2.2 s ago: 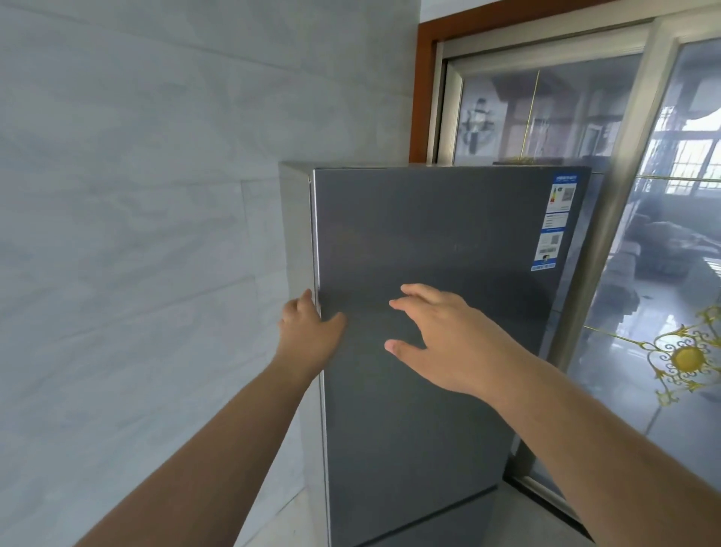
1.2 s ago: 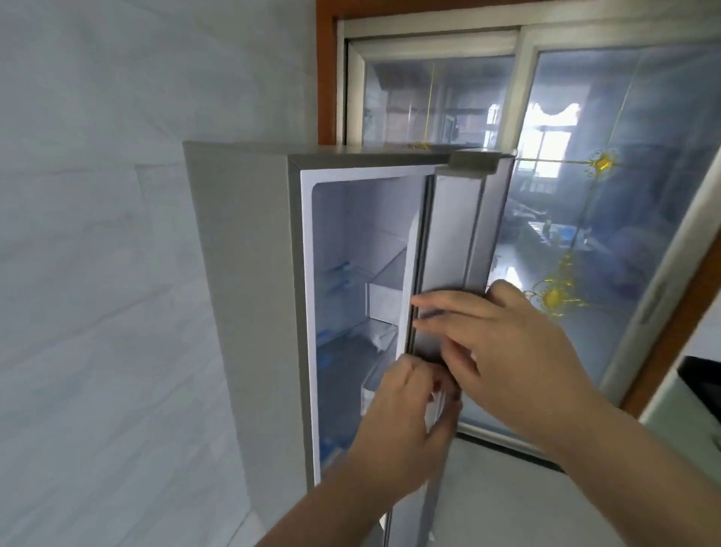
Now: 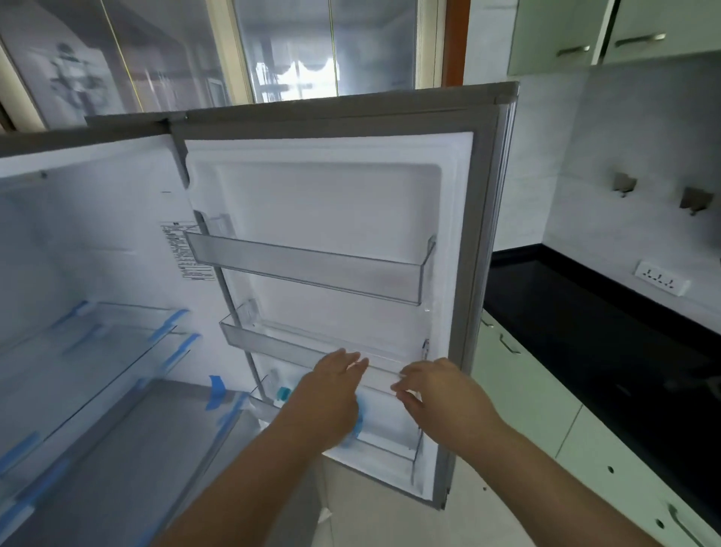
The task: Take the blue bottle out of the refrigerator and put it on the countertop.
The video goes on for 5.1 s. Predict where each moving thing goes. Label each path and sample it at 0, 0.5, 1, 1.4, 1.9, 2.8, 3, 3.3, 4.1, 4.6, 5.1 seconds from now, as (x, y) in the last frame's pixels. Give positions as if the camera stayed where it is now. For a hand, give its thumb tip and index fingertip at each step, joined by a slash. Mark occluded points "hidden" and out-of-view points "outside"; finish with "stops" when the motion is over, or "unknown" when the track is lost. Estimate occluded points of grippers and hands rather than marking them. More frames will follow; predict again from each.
gray upper refrigerator door: (332, 299) (340, 270) (339, 257) (348, 255) stops
blue plastic bottle: (310, 406) (310, 406) (310, 406) (310, 406) (358, 390) (373, 383) (378, 381) (388, 383) (506, 414) (616, 444) (620, 368)
left hand: (351, 383)/(366, 343) (389, 342)/(389, 298) (381, 337)/(387, 310) (317, 368)/(310, 356) (317, 377)/(305, 374) (327, 353)/(321, 345) (331, 359)/(325, 346) (338, 352)/(335, 335) (514, 403)/(520, 348) (653, 436)/(646, 374) (628, 343)/(634, 302)
right hand: (401, 387)/(389, 379) (437, 335)/(429, 305) (425, 325)/(424, 301) (368, 357)/(376, 344) (363, 368)/(368, 360) (373, 380)/(377, 364) (374, 378)/(381, 352) (372, 386)/(387, 348) (498, 445)/(518, 396) (611, 479)/(639, 430) (602, 380)/(624, 350)

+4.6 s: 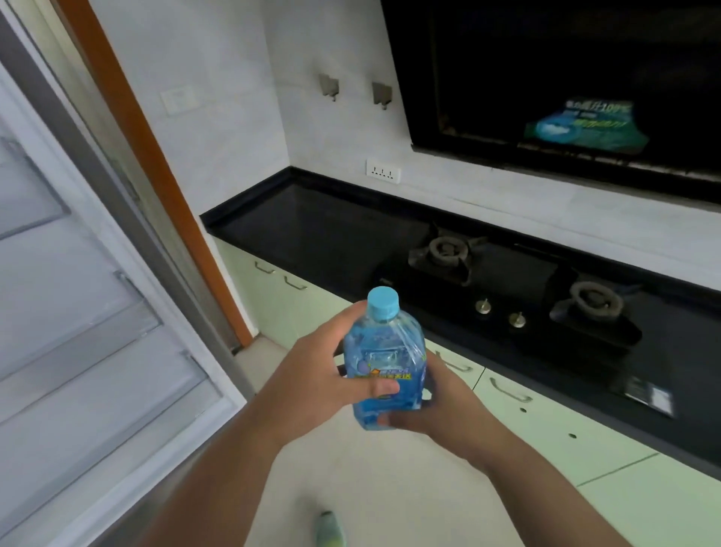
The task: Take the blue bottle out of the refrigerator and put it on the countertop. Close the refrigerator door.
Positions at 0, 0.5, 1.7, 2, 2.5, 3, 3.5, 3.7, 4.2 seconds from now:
blue plastic bottle: (385, 361) (361, 265) (318, 200) (319, 206) (320, 207) (328, 205) stops
left hand: (396, 382)/(377, 306) (361, 268)/(354, 219) (316, 194)/(306, 174) (313, 201)/(308, 187) (310, 198)/(314, 197) (321, 195)/(322, 192) (300, 192)/(294, 184) (287, 212)/(285, 208) (240, 217)/(236, 213)
right hand: (384, 424)/(391, 358) (357, 309)/(365, 267) (318, 213)/(322, 202) (321, 205)/(321, 196) (321, 202)/(319, 196) (331, 205)/(334, 199) (329, 188)/(334, 179) (310, 202)/(309, 193) (219, 209)/(210, 203)

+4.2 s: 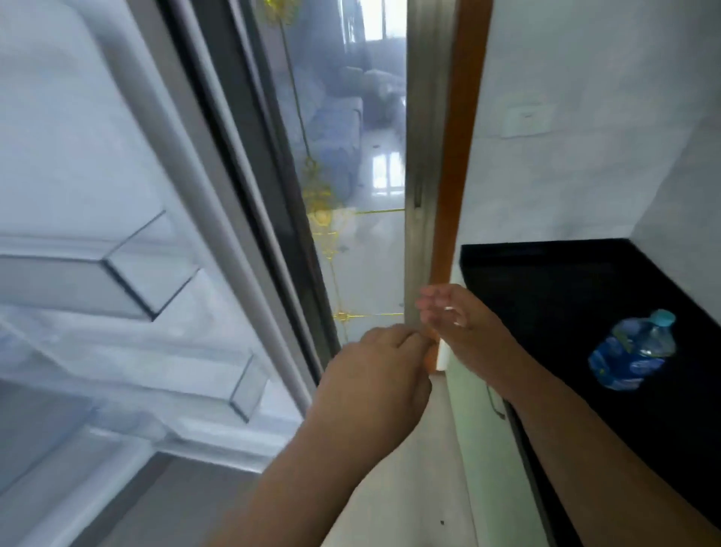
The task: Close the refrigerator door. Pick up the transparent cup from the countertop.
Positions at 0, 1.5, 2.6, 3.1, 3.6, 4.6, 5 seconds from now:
gray upper refrigerator door: (146, 271) outside outside outside outside hidden hidden
left hand: (419, 366)/(427, 348) outside outside outside outside (355, 530)/(392, 515) outside

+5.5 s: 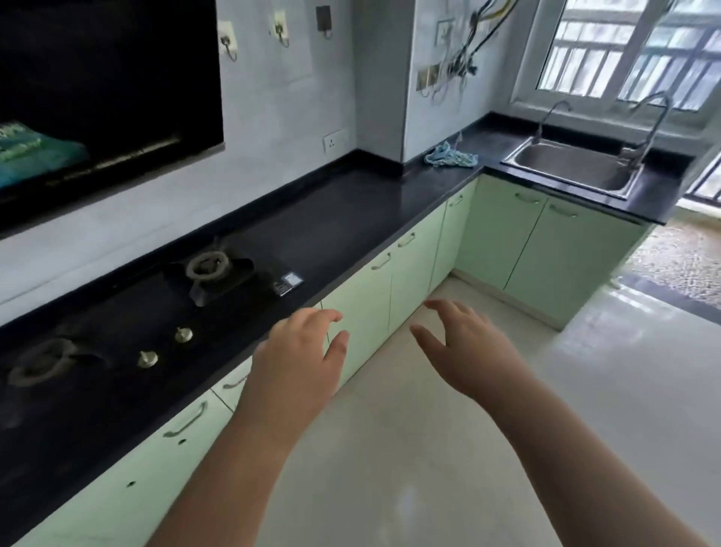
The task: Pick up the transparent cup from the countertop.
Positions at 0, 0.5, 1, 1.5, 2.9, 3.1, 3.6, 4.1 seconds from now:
small transparent cup with handle: hidden hidden hidden hidden (458, 130) (458, 130) (450, 144) (464, 128)
left hand: (343, 330)/(340, 314) (398, 255)/(392, 247) (440, 178)/(438, 176) (481, 139)/(476, 137) (462, 127)/(454, 127) (456, 135)/(450, 138) (452, 158)/(447, 160) (460, 130)/(455, 124)
right hand: (414, 322)/(426, 298) (466, 259)/(477, 249) (494, 191)/(507, 189) (520, 143)/(527, 141) (476, 123)/(478, 123) (466, 130)/(467, 128) (453, 150)/(446, 141) (461, 134)/(460, 128)

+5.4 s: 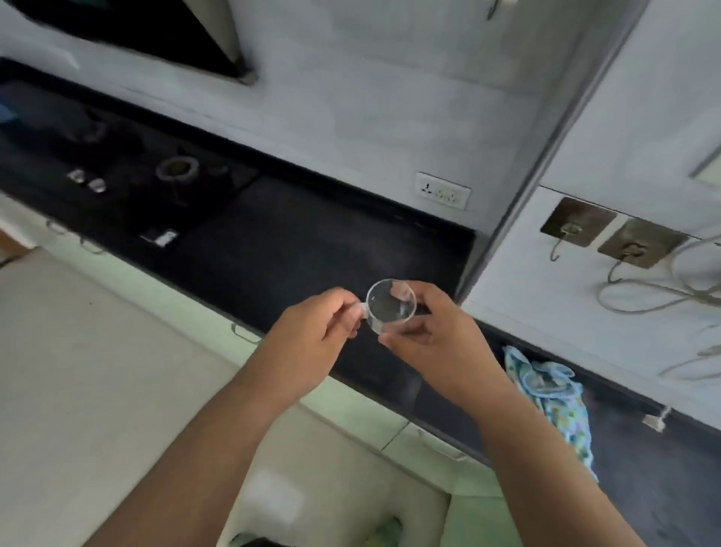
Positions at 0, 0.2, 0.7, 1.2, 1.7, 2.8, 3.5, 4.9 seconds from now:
small transparent cup with handle: (390, 307) (264, 306) outside outside outside outside outside outside
left hand: (358, 305)/(363, 317) (231, 309)/(240, 325) outside outside outside outside outside outside
right hand: (383, 339)/(391, 292) (274, 337)/(267, 295) outside outside outside outside outside outside

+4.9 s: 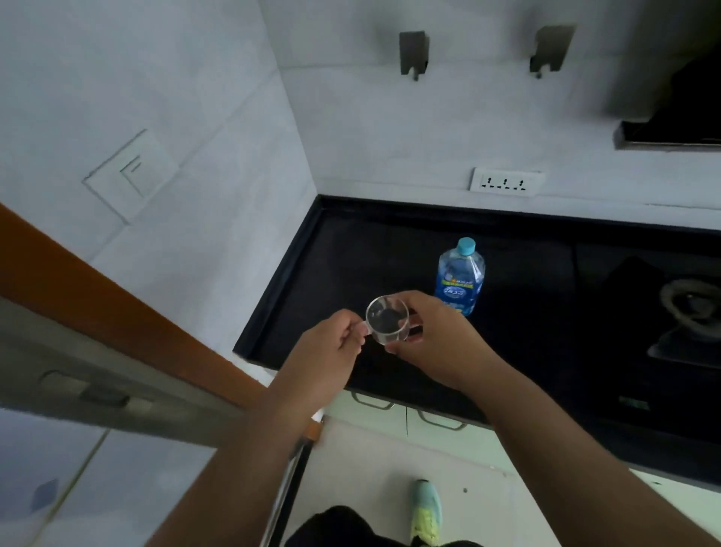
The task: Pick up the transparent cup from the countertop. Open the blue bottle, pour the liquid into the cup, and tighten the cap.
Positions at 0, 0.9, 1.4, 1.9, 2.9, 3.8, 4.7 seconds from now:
blue plastic bottle: (460, 279) (460, 279) (460, 279) (460, 279) (457, 288) (461, 200) (449, 203)
small transparent cup with handle: (388, 319) (392, 277) (399, 275) (402, 286) stops
left hand: (362, 324)/(366, 333) (380, 291)/(385, 289) (389, 265)/(400, 282) (391, 273)/(396, 293) (460, 298)/(458, 265) (470, 196)/(476, 137) (462, 206)/(476, 139)
right hand: (384, 344)/(385, 304) (394, 293)/(414, 273) (418, 280)/(411, 281) (415, 293)/(411, 292) (452, 265)/(468, 256) (488, 97)/(521, 141) (471, 119)/(513, 159)

